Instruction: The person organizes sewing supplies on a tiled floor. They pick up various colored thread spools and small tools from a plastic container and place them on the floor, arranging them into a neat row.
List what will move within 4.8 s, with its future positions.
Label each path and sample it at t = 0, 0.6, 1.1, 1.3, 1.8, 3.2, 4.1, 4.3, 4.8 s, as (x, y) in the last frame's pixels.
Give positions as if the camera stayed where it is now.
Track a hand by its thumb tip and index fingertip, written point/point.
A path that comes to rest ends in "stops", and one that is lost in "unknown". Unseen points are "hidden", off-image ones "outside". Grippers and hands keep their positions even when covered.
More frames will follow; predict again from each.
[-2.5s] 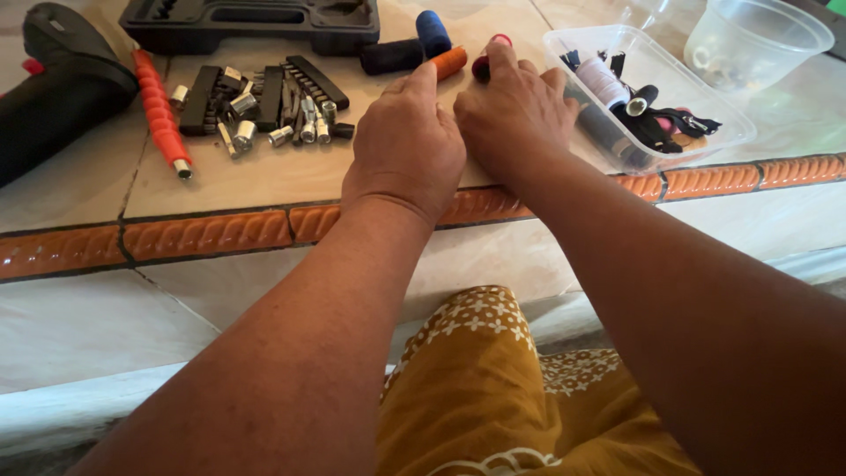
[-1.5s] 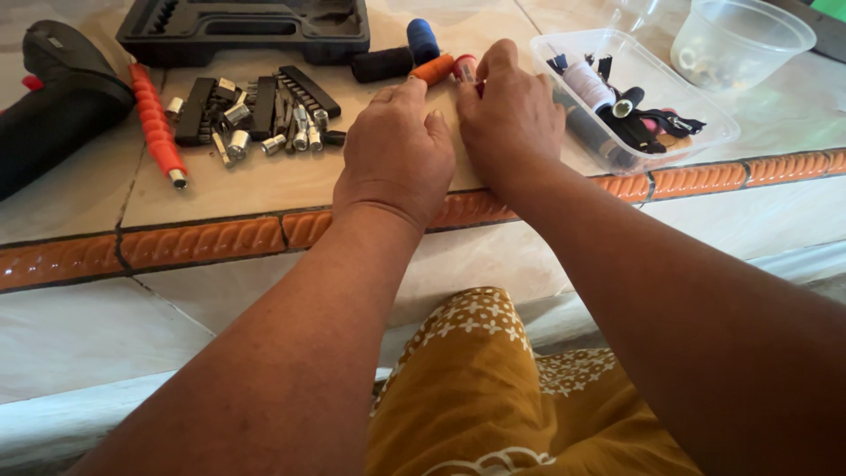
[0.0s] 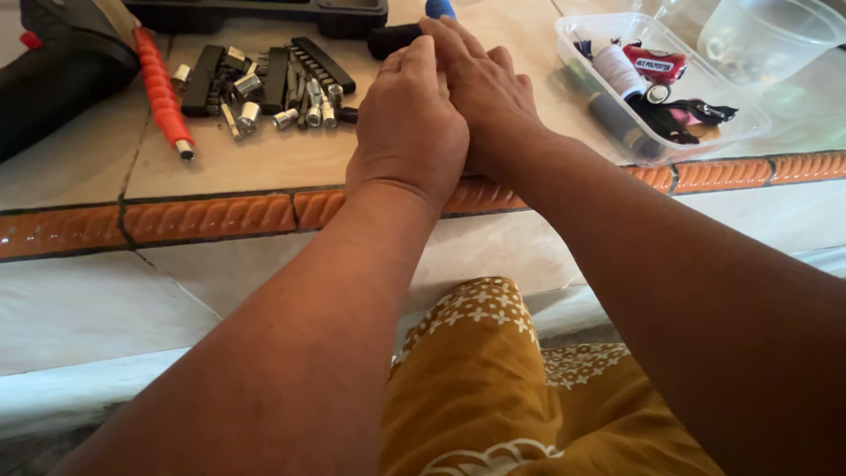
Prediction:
orange thread spool: hidden hidden (466, 66) (519, 32) hidden hidden (572, 63) stops
blue thread spool: (440, 11) (440, 11) (440, 11) (440, 11) (440, 11) (597, 6) (609, 69) stops
black thread spool: (394, 40) (394, 40) (394, 40) (394, 40) (394, 40) (394, 40) (394, 40) (385, 43) (408, 50)
left hand: (433, 84)/(424, 36) (433, 93)/(436, 52) (432, 101)/(432, 51) (432, 101)/(430, 51) (426, 98)/(427, 48) (428, 101)/(431, 46) (417, 97)/(409, 25) (414, 91)/(408, 25) (418, 100)/(415, 31)
right hand: (426, 122)/(431, 21) (432, 108)/(435, 64) (470, 79)/(468, 79) (522, 48)/(524, 47) (539, 54)/(537, 21) (594, 39)/(592, 7) (416, 77)/(415, 5) (406, 61)/(406, 24) (415, 62)/(434, 48)

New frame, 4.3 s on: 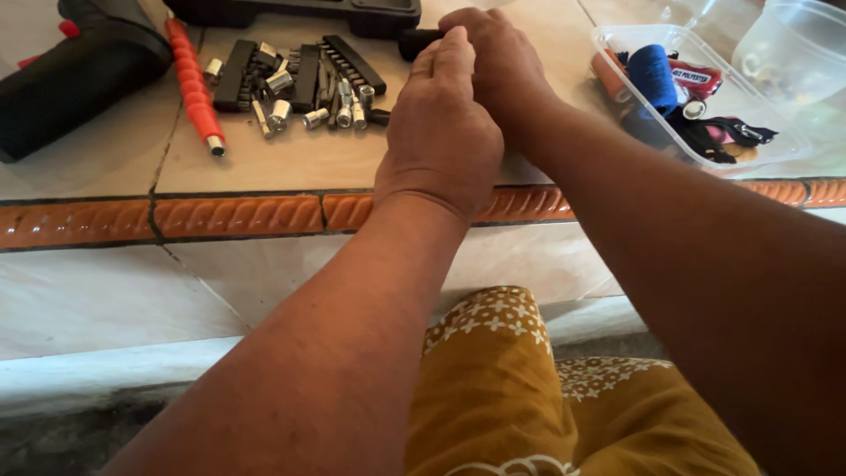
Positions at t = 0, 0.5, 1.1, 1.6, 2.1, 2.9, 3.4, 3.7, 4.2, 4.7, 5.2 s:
blue thread spool: (653, 79) (653, 79) (653, 79) (653, 79) (653, 79) (655, 60) (548, 65) (485, 67) (425, 50) stops
black thread spool: (422, 42) (447, 51) (677, 45) (463, 90) (452, 77) (434, 57) (417, 57) (406, 57) (388, 57) stops
white thread spool: (678, 93) (678, 93) (678, 93) (678, 93) (678, 93) (678, 93) (678, 93) (678, 93) (678, 93) (656, 78) (640, 67)
left hand: (457, 93)/(456, 26) (461, 103)/(462, 33) (484, 122)/(473, 113) (456, 96)/(445, 42) (446, 90)/(438, 34) (436, 99)/(446, 81) (457, 81)/(450, 33) (475, 78)/(464, 30) (492, 112)/(507, 54) (511, 118)/(482, 73) (500, 118)/(494, 77)
right hand: (445, 62)/(448, 24) (456, 63)/(477, 50) (689, 51)/(706, 33) (472, 103)/(477, 86) (463, 102)/(457, 90) (650, 82)/(670, 65) (617, 26)/(622, 48) (484, 76)/(499, 69) (532, 47)/(555, 31) (620, 51)/(625, 47) (635, 58)/(662, 67)

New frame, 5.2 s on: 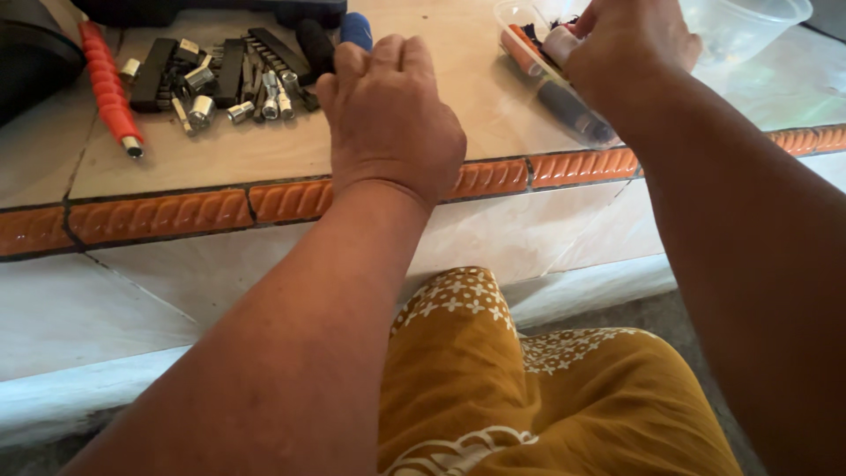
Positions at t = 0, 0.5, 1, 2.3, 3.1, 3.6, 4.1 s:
red thread spool: (597, 49) (597, 49) (597, 49) (597, 49) (597, 49) (582, 48) (570, 48)
orange thread spool: (522, 49) hidden hidden (516, 2) (412, 42) stops
white thread spool: (562, 45) (447, 35) (379, 38) stops
left hand: (427, 102)/(417, 62) (416, 98)/(405, 46) (412, 99)/(396, 34) (424, 101)/(419, 85) (422, 93)/(413, 73) (425, 107)/(410, 94) (433, 102)/(419, 113)
right hand: (556, 37)/(582, 44) (460, 44)/(477, 42) outside outside (423, 41)/(430, 14) (551, 76)/(524, 48) (573, 39)/(581, 17)

